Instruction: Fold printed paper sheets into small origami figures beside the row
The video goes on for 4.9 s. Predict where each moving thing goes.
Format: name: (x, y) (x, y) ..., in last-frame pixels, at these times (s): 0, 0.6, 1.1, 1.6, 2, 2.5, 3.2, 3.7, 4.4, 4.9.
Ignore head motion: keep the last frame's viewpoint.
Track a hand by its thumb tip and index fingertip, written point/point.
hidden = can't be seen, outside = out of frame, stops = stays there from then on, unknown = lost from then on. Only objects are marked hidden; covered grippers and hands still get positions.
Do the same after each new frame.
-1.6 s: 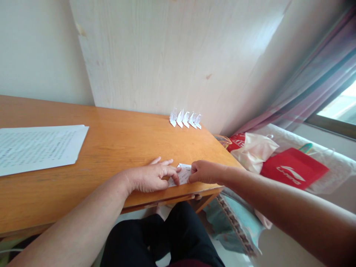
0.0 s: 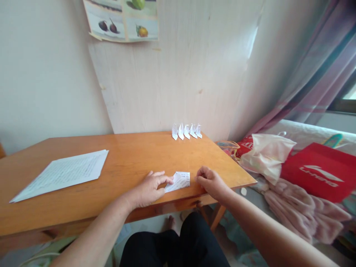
folded printed paper: (180, 181) (178, 189) (184, 190) (176, 200) (175, 205) (179, 220) (177, 215) (175, 187) stops
left hand: (164, 190)/(173, 184) (170, 211)/(178, 204) (158, 218)/(164, 216) (174, 234)/(177, 239) (173, 241)/(173, 257) (178, 247)/(176, 235) (167, 218)/(167, 215) (164, 194)/(170, 193) (168, 195)/(171, 197) (167, 195)/(170, 196)
right hand: (197, 179)/(199, 180) (181, 202)/(173, 214) (183, 201)/(177, 205) (168, 225)/(169, 231) (176, 209)/(172, 209) (182, 213)/(179, 218) (184, 214)/(184, 214) (186, 193)/(179, 192) (184, 200)/(182, 197) (185, 195)/(185, 196)

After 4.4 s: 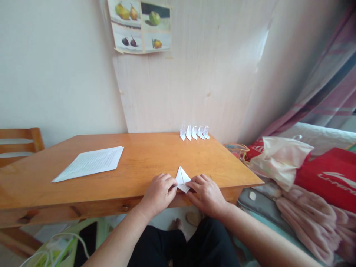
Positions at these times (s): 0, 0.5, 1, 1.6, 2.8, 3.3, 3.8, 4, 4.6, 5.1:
left hand: (175, 187)/(177, 189) (174, 187)/(176, 188) (175, 183)/(175, 187) (177, 181)/(173, 186) (179, 183)/(184, 185) (178, 184)/(184, 187) (177, 185)/(184, 186) (177, 186)/(184, 186) (177, 187)/(185, 185) (174, 184)/(183, 181)
right hand: (189, 192)/(187, 190) (190, 188)/(190, 190) (188, 180)/(191, 185) (188, 180)/(193, 183) (187, 181)/(191, 180) (192, 177)/(193, 179) (190, 182)/(194, 180) (192, 183)/(194, 180) (190, 181)/(191, 178) (182, 181)/(186, 185)

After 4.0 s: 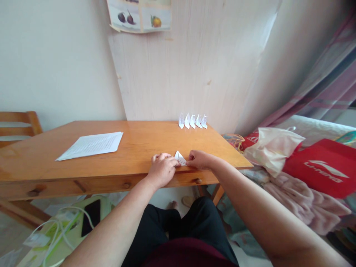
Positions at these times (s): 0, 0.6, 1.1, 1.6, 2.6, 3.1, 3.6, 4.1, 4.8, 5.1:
left hand: (173, 167)/(180, 167) (173, 168)/(181, 167) (171, 166)/(179, 163) (169, 164)/(176, 160) (172, 163)/(176, 161) (171, 164)/(176, 160) (170, 164)/(175, 160) (175, 165)/(177, 161) (172, 166)/(180, 163) (172, 166)/(180, 165)
right hand: (188, 165)/(190, 163) (186, 164)/(187, 162) (178, 163)/(182, 166) unknown

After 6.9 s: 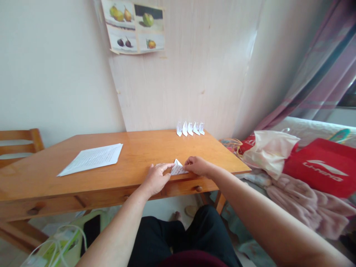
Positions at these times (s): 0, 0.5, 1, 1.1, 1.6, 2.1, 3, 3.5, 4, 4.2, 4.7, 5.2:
folded printed paper: (178, 168) (176, 168) (175, 161) (174, 163) (175, 161) (180, 168) (181, 174) (179, 168) stops
left hand: (169, 174)/(176, 166) (169, 173)/(172, 165) (176, 173)/(172, 162) (176, 174)/(174, 162) (175, 170)/(175, 159) (173, 176)/(181, 165) (175, 183)/(181, 178) (175, 177)/(177, 178) (175, 176)/(174, 178) (174, 174)/(173, 178) stops
right hand: (185, 170)/(186, 170) (181, 170)/(182, 169) (176, 164)/(179, 166) (174, 163)/(177, 167) (187, 152)/(179, 165) (186, 157)/(181, 163) (188, 186)/(186, 179) (186, 177)/(187, 179) (187, 174)/(188, 176) (186, 170)/(190, 176) (185, 170)/(190, 173) (184, 169)/(190, 172)

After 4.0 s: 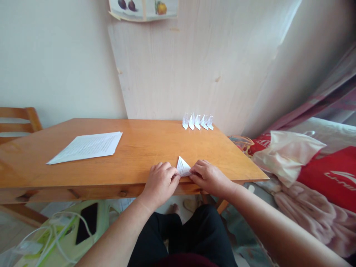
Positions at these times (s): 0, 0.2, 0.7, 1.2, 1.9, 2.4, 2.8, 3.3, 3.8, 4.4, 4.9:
left hand: (178, 176)/(177, 179) (177, 175)/(176, 178) (176, 173)/(173, 178) (178, 172)/(173, 177) (176, 169)/(172, 177) (176, 172)/(172, 175) (182, 176)/(186, 175) (182, 179)/(187, 176) stops
right hand: (193, 175)/(193, 178) (192, 171)/(195, 178) (190, 170)/(196, 174) (189, 169)/(195, 172) (189, 170)/(195, 173) (189, 170)/(196, 173) (189, 169)/(195, 173) (190, 169)/(196, 172) (194, 168)/(195, 170) (193, 167)/(196, 172) (195, 170)/(197, 173)

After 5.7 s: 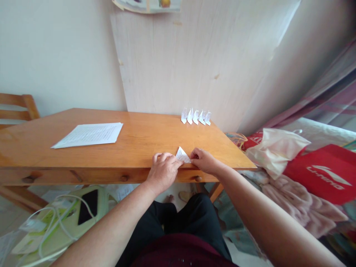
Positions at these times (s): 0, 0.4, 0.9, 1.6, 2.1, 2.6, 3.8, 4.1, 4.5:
left hand: (178, 167)/(184, 164) (179, 167)/(184, 164) (180, 167)/(184, 166) (168, 176)/(177, 160) (169, 176)/(178, 161) (167, 175)/(173, 158) (172, 168)/(173, 162) stops
right hand: (194, 162)/(193, 161) (197, 161)/(191, 160) (186, 173)/(186, 168) (187, 174)/(185, 168) (185, 174)/(183, 166) (183, 175)/(179, 168) (191, 159)/(186, 152) (186, 164)/(182, 151) (188, 165)/(184, 164)

